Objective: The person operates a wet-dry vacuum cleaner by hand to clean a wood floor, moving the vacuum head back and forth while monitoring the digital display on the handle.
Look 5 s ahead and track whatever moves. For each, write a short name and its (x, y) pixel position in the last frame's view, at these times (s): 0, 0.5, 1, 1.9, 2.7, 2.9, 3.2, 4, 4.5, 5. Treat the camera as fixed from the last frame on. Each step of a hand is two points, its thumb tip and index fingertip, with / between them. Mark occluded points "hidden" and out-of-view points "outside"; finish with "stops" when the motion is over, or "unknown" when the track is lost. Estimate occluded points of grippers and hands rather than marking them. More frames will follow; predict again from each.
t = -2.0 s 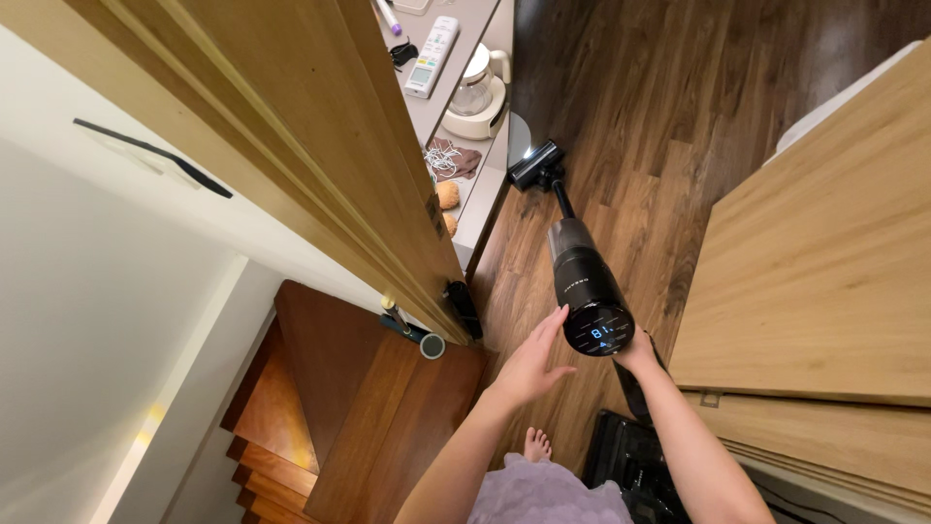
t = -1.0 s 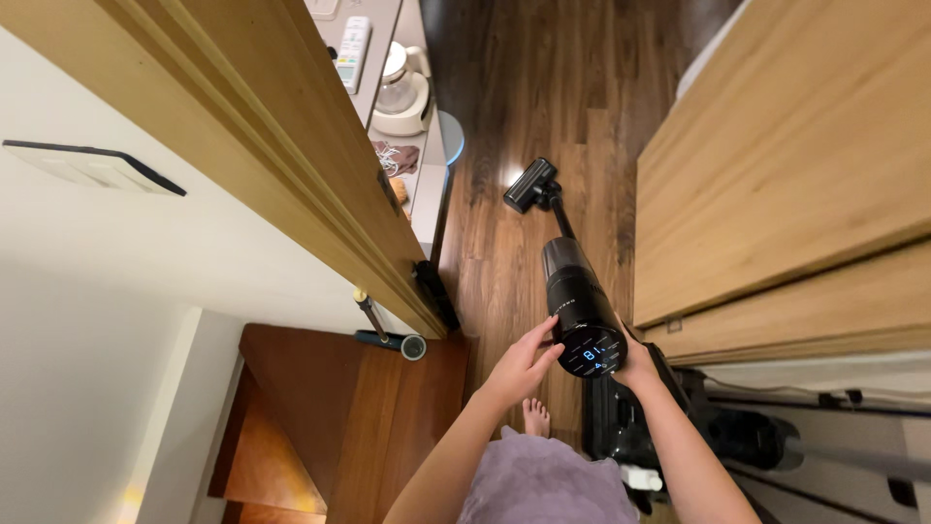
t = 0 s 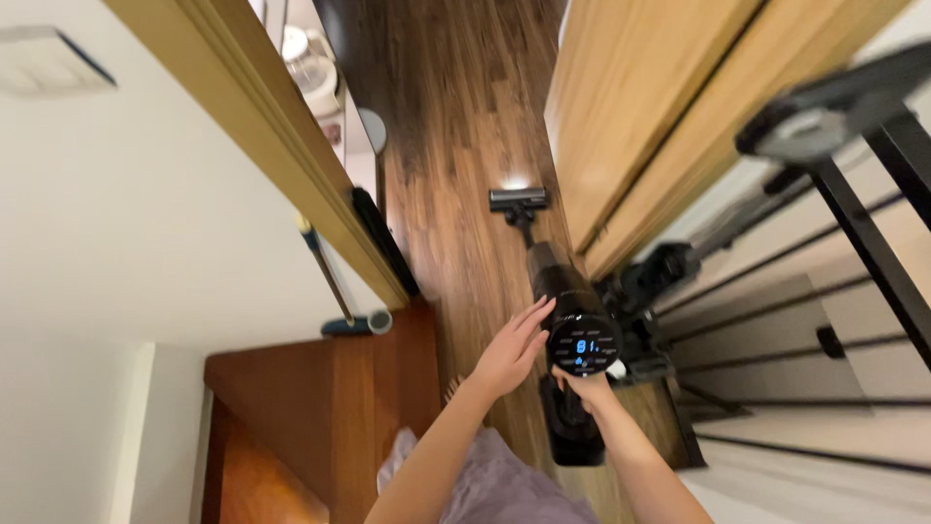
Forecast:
black cordless stick vacuum with digital display: (557, 285) (581, 360) (557, 350) (496, 256) (474, 219) (473, 218) (471, 218) (452, 210) (455, 213) (462, 218)
left hand: (545, 335)/(553, 301) (599, 472)/(599, 413) (561, 461)/(548, 395) (503, 334)/(478, 283) (499, 283)/(464, 251) (499, 283)/(464, 252) (500, 282)/(466, 255) (487, 266)/(451, 239) (490, 269)/(453, 238) (500, 279)/(474, 223)
right hand: (552, 367)/(555, 367) (576, 447)/(578, 438) (580, 421)/(590, 399) (542, 316)/(540, 276) (538, 258)/(514, 220) (539, 256)/(513, 219) (537, 252)/(509, 215) (522, 249)/(493, 208) (522, 247)/(494, 210) (530, 254)/(502, 218)

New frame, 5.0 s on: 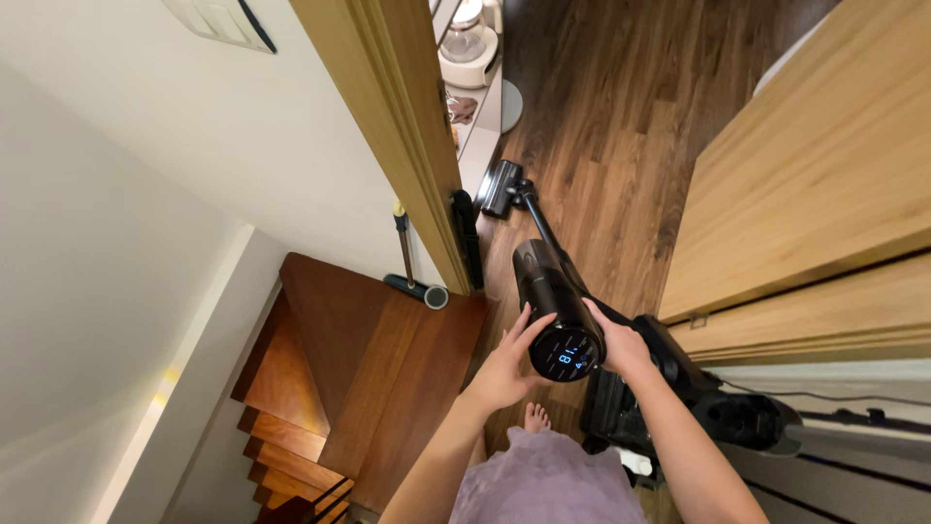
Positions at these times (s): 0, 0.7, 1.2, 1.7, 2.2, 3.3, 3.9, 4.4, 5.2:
black cordless stick vacuum with digital display: (543, 285) (560, 344) (573, 409) (588, 491) outside (522, 482) (516, 448) (516, 444) (555, 494)
left hand: (549, 388)/(551, 316) (531, 462)/(559, 387) outside/(558, 465) outside outside outside outside outside/(516, 518) outside
right hand: (594, 347)/(584, 295) (590, 434)/(597, 367) (561, 492)/(600, 445) outside outside outside/(569, 507) outside/(567, 467) outside/(564, 465) outside

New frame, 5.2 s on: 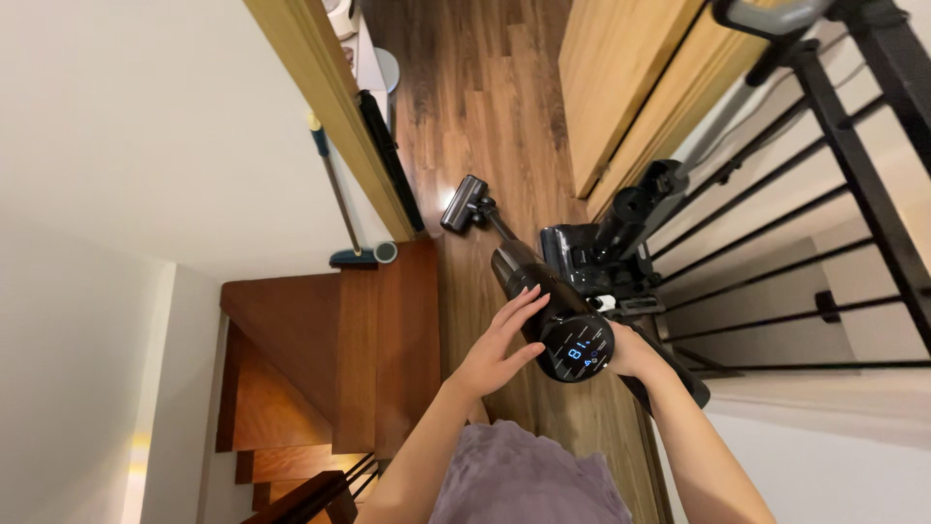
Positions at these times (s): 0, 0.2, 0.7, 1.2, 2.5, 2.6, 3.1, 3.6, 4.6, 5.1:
black cordless stick vacuum with digital display: (528, 278) (545, 290) (608, 317) (607, 317) (529, 266) (527, 264) (516, 260) (509, 261) (502, 262) (496, 258)
left hand: (544, 350)/(546, 299) (570, 395)/(568, 315) (646, 420)/(653, 333) (637, 413)/(644, 343) (554, 343)/(550, 289) (552, 343)/(547, 288) (534, 338)/(533, 279) (528, 337)/(527, 282) (505, 340)/(517, 281) (503, 335)/(507, 276)
right hand: (589, 356)/(583, 326) (604, 372)/(599, 339) (628, 417)/(634, 413) (648, 400)/(652, 407) (596, 342)/(586, 317) (593, 342)/(582, 314) (583, 335)/(573, 311) (579, 335)/(568, 306) (562, 353)/(554, 331) (548, 340)/(550, 346)

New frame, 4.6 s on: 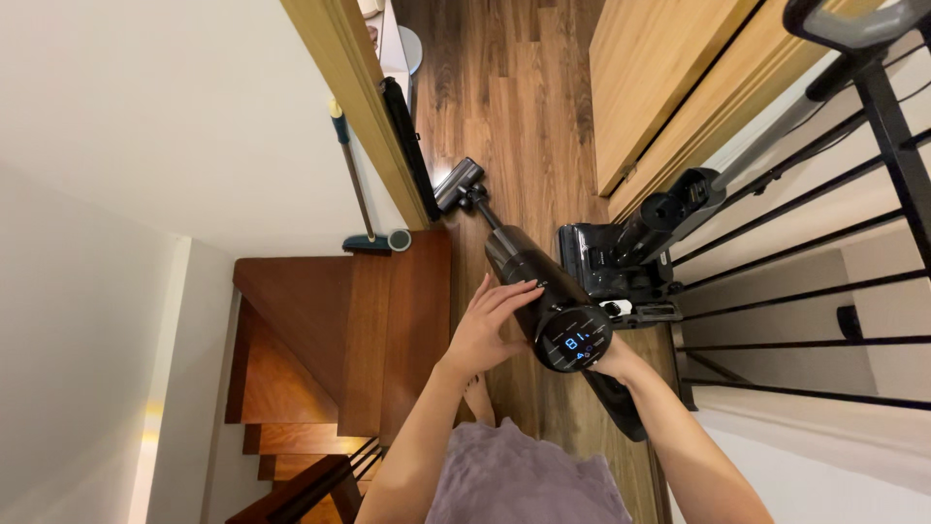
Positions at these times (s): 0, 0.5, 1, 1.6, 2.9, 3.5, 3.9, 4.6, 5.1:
black cordless stick vacuum with digital display: (522, 265) (516, 260) (502, 249) (492, 210) (494, 174) (498, 171) (496, 172) (500, 184) (511, 228)
left hand: (521, 348)/(540, 291) (520, 344)/(530, 284) (503, 326)/(509, 268) (501, 278)/(495, 221) (518, 229)/(503, 171) (527, 225)/(513, 170) (524, 227)/(507, 174) (519, 246)/(514, 184) (512, 298)/(521, 235)
right hand: (574, 360)/(567, 337) (560, 346)/(561, 352) (553, 325)/(542, 296) (552, 271)/(532, 218) (559, 231)/(532, 183) (568, 229)/(537, 179) (566, 229)/(534, 178) (571, 239)/(541, 189) (573, 309)/(561, 248)

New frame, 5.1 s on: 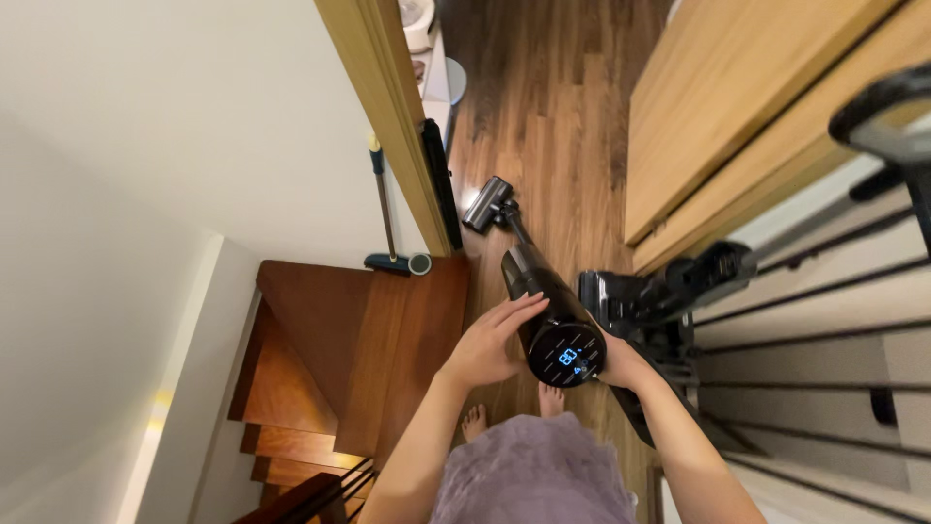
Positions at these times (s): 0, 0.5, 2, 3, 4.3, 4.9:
black cordless stick vacuum with digital display: (532, 284) (548, 335) outside outside (555, 300) (525, 232)
left hand: (526, 364)/(543, 304) (536, 434)/(550, 377) outside outside (557, 397)/(559, 335) (550, 303)/(526, 251)
right hand: (585, 371)/(580, 306) (560, 424)/(563, 433) outside outside (576, 391)/(583, 352) (570, 304)/(565, 249)

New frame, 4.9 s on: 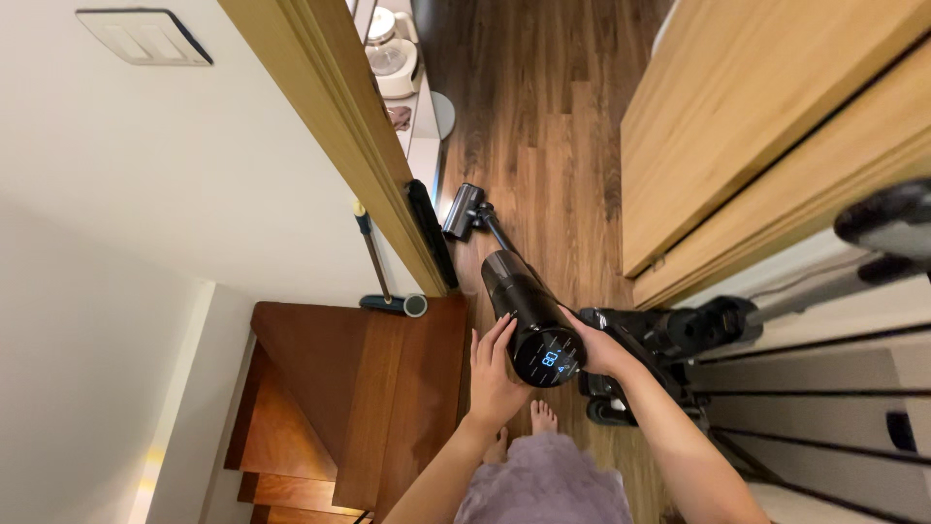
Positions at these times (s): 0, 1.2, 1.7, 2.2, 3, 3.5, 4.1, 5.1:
black cordless stick vacuum with digital display: (514, 291) (515, 282) (523, 345) (551, 413) outside outside (592, 415) (599, 323)
left hand: (540, 372)/(512, 321) (546, 364)/(523, 310) (536, 466)/(526, 401) outside/(543, 488) outside outside (557, 508)/(592, 457) (566, 408)/(585, 338)
right hand: (564, 360)/(557, 302) (575, 351)/(556, 291) (575, 442)/(571, 369) (556, 504)/(564, 464) outside outside (535, 451)/(545, 428) (553, 396)/(557, 391)

